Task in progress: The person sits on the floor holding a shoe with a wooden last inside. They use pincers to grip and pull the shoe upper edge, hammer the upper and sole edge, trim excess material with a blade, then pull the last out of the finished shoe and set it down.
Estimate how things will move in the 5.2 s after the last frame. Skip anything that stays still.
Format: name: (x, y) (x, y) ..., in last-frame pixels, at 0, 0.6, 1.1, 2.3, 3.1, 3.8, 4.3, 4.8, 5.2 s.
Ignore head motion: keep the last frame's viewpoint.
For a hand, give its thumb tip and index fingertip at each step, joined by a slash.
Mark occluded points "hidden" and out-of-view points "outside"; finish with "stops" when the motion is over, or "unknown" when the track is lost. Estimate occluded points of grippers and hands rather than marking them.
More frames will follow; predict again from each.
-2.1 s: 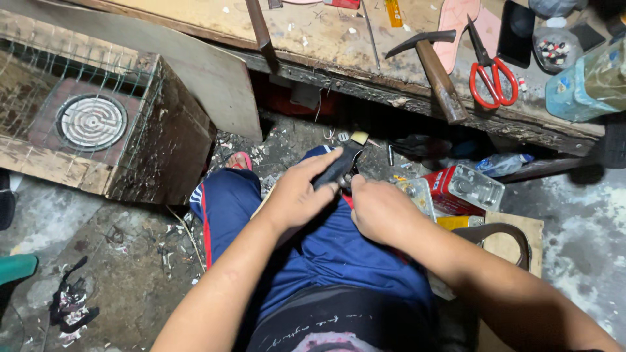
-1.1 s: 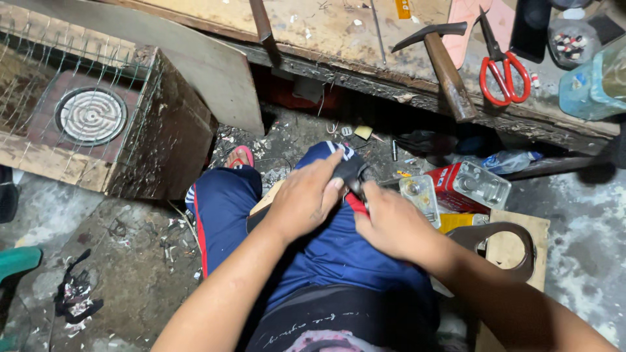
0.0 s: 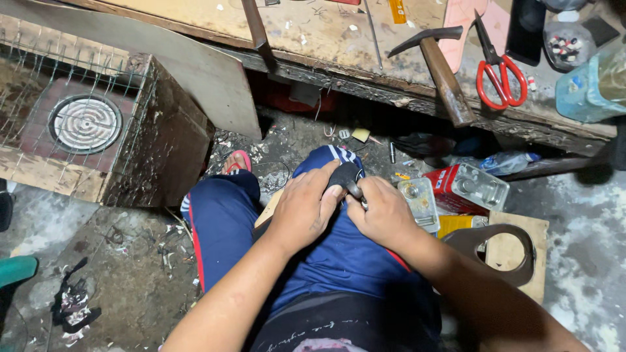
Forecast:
black shoe on a wooden last: (308, 198) (309, 210) (308, 224) (308, 222) (311, 220) (313, 224) (310, 214) (317, 226) (317, 224)
grey-handled pincers: (360, 197) (370, 211) (373, 221) (369, 224) (364, 220) (377, 225) (358, 216) (368, 233) (373, 221)
left hand: (339, 191)/(336, 162) (351, 200)/(354, 172) (355, 220)/(363, 187) (356, 217)/(362, 190) (352, 213)/(359, 190) (358, 221)/(361, 195) (350, 209)/(356, 187) (360, 224)/(364, 199) (356, 221)/(360, 197)
right hand: (348, 202)/(360, 193) (370, 226)/(372, 209) (390, 244)/(393, 234) (382, 249)/(386, 235) (373, 244)/(377, 228) (393, 236)/(389, 221) (373, 240)/(376, 225) (382, 253)/(387, 238) (378, 240)/(375, 226)

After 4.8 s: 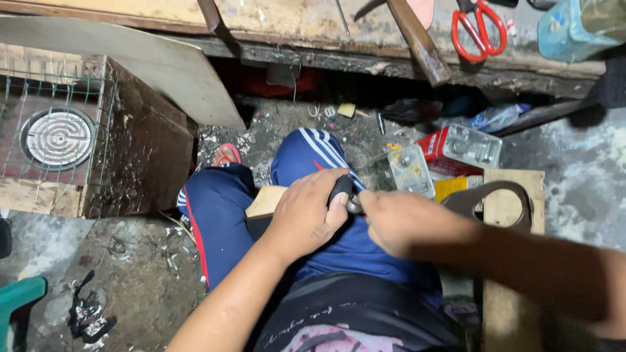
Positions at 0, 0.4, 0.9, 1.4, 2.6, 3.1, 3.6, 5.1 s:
black shoe on a wooden last: (298, 205) (298, 203) (299, 197) (302, 205) (282, 186) (278, 183) (280, 181) (286, 190)
grey-handled pincers: (356, 205) (356, 192) (343, 193) (359, 210) (358, 235) stops
wooden-handled hammer: (414, 35) (414, 35) (414, 35) (414, 35) outside (304, 139) (355, 118) (520, 132)
left hand: (342, 197)/(343, 171) (337, 194)/(339, 169) (328, 186)/(335, 167) (339, 203)/(345, 179) (268, 144)/(269, 140) (270, 157)/(267, 133) (271, 153)/(272, 134) (302, 187)/(306, 148)
right hand: (371, 223)/(375, 208) (363, 211)/(359, 197) (353, 208)/(356, 197) (369, 240)/(381, 227) (412, 46)/(426, 29) (318, 167)/(332, 153) (315, 162)/(332, 156) (401, 160)/(405, 164)

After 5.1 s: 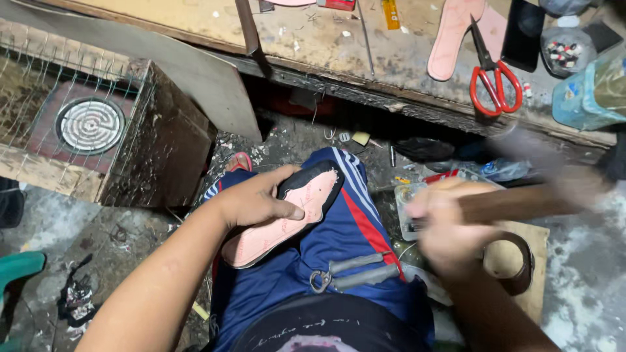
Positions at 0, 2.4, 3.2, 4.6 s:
black shoe on a wooden last: (284, 215) outside outside (279, 104)
wooden-handled hammer: (509, 201) hidden (422, 4) (422, 4)
left hand: (299, 215)/(309, 178) outside outside (224, 144)/(223, 121)
right hand: (396, 206)/(399, 210) outside (350, 137)/(354, 123) (339, 47)/(324, 31)

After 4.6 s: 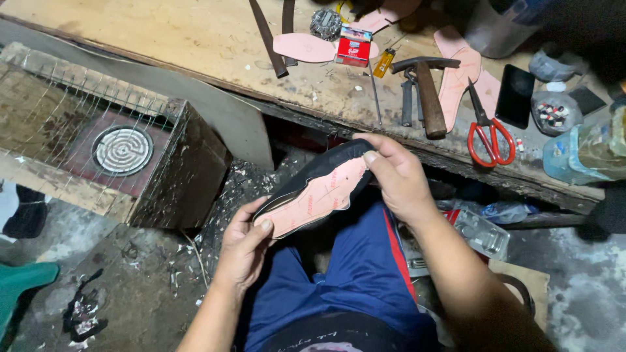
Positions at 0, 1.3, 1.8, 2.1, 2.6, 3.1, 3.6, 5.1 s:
black shoe on a wooden last: (315, 191) (323, 267) (332, 262) (331, 258) (317, 270) (322, 278) (268, 239) (205, 223)
grey-handled pincers: (411, 98) (411, 98) (411, 98) (411, 98) (411, 98) (411, 98) (411, 98) (444, 79)
left hand: (267, 219)/(266, 196) (321, 253)/(318, 203) (326, 279)/(313, 217) (308, 269)/(304, 266) (326, 265)/(307, 204) (334, 279)/(322, 208) (288, 269)/(264, 205) (235, 243)/(185, 195)
right hand: (368, 156)/(355, 139) (341, 263)/(339, 234) (337, 235)/(334, 196) (338, 226)/(337, 193) (328, 246)/(319, 209) (337, 244)/(330, 236) (375, 169)/(379, 154) (442, 79)/(443, 74)

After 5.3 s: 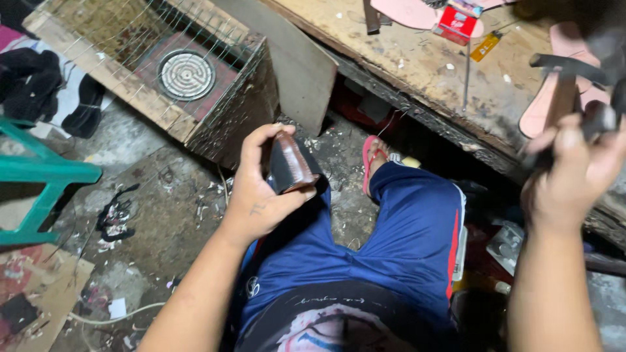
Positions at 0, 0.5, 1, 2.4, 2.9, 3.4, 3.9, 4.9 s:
black shoe on a wooden last: (291, 163) (324, 205) (342, 239) (368, 212) (389, 216) (377, 208) (375, 222) (386, 216)
grey-handled pincers: (577, 132) (368, 261) (385, 301) (424, 278) (422, 280) (414, 285) (416, 295) (410, 257)
left hand: (311, 193)/(280, 127) (331, 230)/(320, 169) (349, 252)/(345, 203) (410, 226)/(418, 193) (417, 232)/(424, 199) (398, 206)/(411, 161) (367, 244)/(393, 197) (383, 238)/(408, 188)
right hand: (555, 132)/(553, 114) (366, 281)/(350, 268) (379, 312)/(387, 313) (410, 250)/(402, 253) (407, 266)/(397, 259) (411, 279)/(382, 255) (413, 279)/(376, 256) (399, 267)/(402, 246)

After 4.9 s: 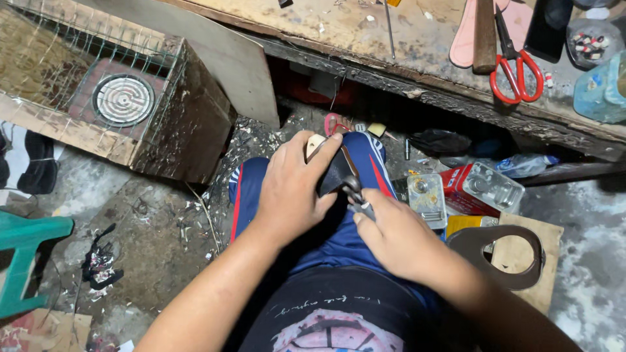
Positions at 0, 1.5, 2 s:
black shoe on a wooden last: (329, 170) (296, 194) (303, 173)
grey-handled pincers: (360, 203) (367, 252) (367, 252)
left hand: (335, 194)/(338, 136) (291, 193)/(296, 166) (324, 203)/(303, 170)
right hand: (357, 218)/(358, 197) (340, 211)/(336, 178) (327, 187)/(330, 147)

